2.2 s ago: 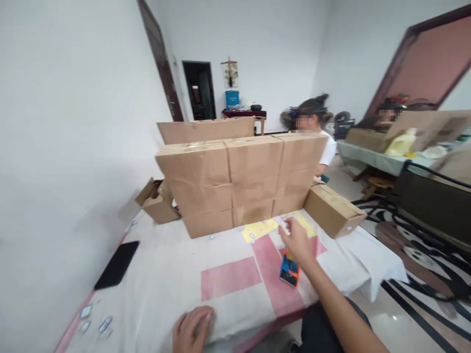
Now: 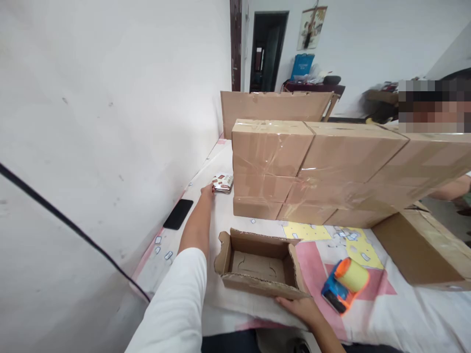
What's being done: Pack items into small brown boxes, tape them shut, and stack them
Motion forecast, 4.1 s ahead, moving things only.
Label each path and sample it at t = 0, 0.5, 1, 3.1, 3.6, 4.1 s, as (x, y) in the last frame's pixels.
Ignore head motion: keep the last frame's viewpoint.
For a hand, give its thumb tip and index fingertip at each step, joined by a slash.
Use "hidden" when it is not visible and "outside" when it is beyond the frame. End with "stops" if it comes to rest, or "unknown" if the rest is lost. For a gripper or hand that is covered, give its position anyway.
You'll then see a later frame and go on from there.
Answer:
small brown cardboard box: hidden (260, 263) (257, 268) hidden (260, 285) (256, 288)
white and brown snack packet: hidden (203, 193) (266, 263) (279, 294) (255, 284) hidden

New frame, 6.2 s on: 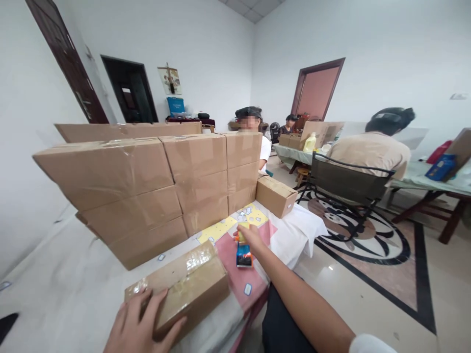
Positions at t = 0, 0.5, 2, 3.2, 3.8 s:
small brown cardboard box: (180, 287) (176, 297) (183, 318) stops
orange and blue tape dispenser: (244, 247) (246, 260) (277, 298) (271, 260) (274, 263)
left hand: (177, 316)/(167, 293) (170, 329)/(157, 297) (272, 273)/(256, 244) (287, 295)/(286, 295) (282, 304)/(286, 312)
right hand: (235, 226)/(237, 227) (237, 242)/(240, 241) (287, 269)/(265, 275) (270, 250)/(270, 254) (282, 243)/(278, 252)

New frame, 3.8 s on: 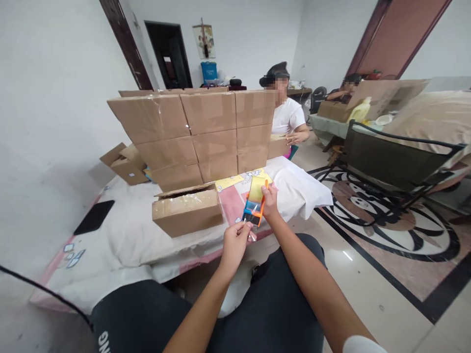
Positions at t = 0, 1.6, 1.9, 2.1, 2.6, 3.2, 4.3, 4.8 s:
orange and blue tape dispenser: (255, 201) (264, 198) (262, 185) (254, 194) stops
strip of clear tape: (250, 230) (245, 233) (245, 226) (243, 227) (227, 213) (187, 193) (204, 190) (204, 190)
left hand: (251, 223)/(255, 230) (249, 231)/(248, 240) (248, 225)/(249, 228) (243, 223)/(243, 224) (229, 220)/(226, 213) (172, 207)/(176, 199) (196, 213)/(199, 203) (199, 211)/(202, 199)
right hand: (262, 185)/(262, 195) (270, 181)/(265, 189) (271, 172)/(265, 177) (253, 178)/(256, 182) (229, 213)/(229, 211) (196, 188)/(200, 192) (248, 159)/(250, 159) (257, 172)/(256, 171)

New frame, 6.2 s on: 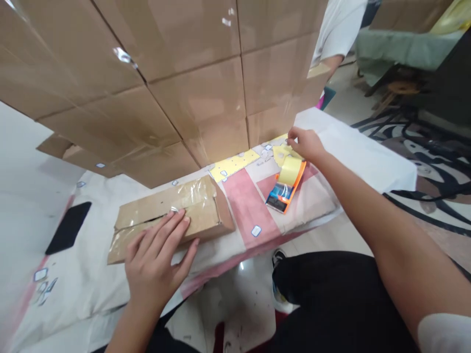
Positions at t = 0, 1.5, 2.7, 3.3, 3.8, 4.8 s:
small brown cardboard box: (173, 218) (168, 216) (163, 212) (165, 212) (161, 212) (160, 215)
strip of clear tape: (193, 196) (193, 196) (193, 196) (182, 196) (180, 200) (180, 201)
small white and blue label: hidden hidden (209, 218) (209, 218) (206, 225) (204, 229)
left hand: (192, 237)/(192, 216) (184, 238)/(184, 214) (168, 242)/(165, 220) (185, 245)/(169, 223) (204, 233)/(189, 229) (209, 234)/(165, 232)
right hand: (289, 141)/(287, 139) (287, 144)/(286, 145) (206, 218)/(211, 216) (206, 218)/(205, 198) (206, 220)/(213, 210) (212, 214)/(211, 212)

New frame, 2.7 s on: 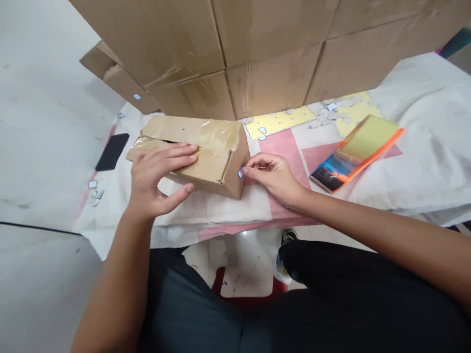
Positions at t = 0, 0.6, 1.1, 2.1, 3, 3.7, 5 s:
small brown cardboard box: (193, 154) (195, 154) (191, 154) (191, 155) (192, 156) (192, 156) (198, 90)
small white and blue label: (241, 174) (240, 175) (235, 181) stops
left hand: (195, 185)/(196, 161) (212, 193)/(199, 164) (233, 187)/(218, 178) (239, 190)/(197, 168) (275, 229)/(270, 216) (283, 189)/(288, 187) (202, 196)/(180, 164)
right hand: (241, 170)/(245, 171) (239, 171)/(242, 149) (239, 174)/(248, 166) (248, 169)/(247, 166) (267, 147)/(266, 144) (329, 108)/(327, 111) (230, 186)/(388, 24)

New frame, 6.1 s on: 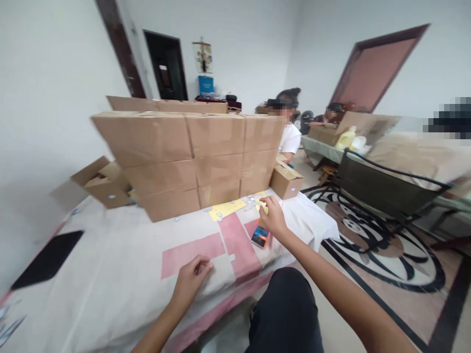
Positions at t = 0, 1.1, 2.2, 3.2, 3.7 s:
small brown cardboard box: (107, 184) (84, 185) (146, 267) (145, 263) (142, 260)
blue snack pouch: (134, 197) (109, 200) (222, 230) (221, 226) (233, 219)
left hand: (213, 264)/(211, 265) (64, 196)/(68, 195) (114, 245)/(108, 242) (63, 258)/(65, 252) (161, 280)/(171, 267)
right hand: (264, 208)/(260, 202) (114, 211)/(113, 199) (239, 228)/(232, 217) (227, 232)/(225, 214) (233, 227)/(237, 208)

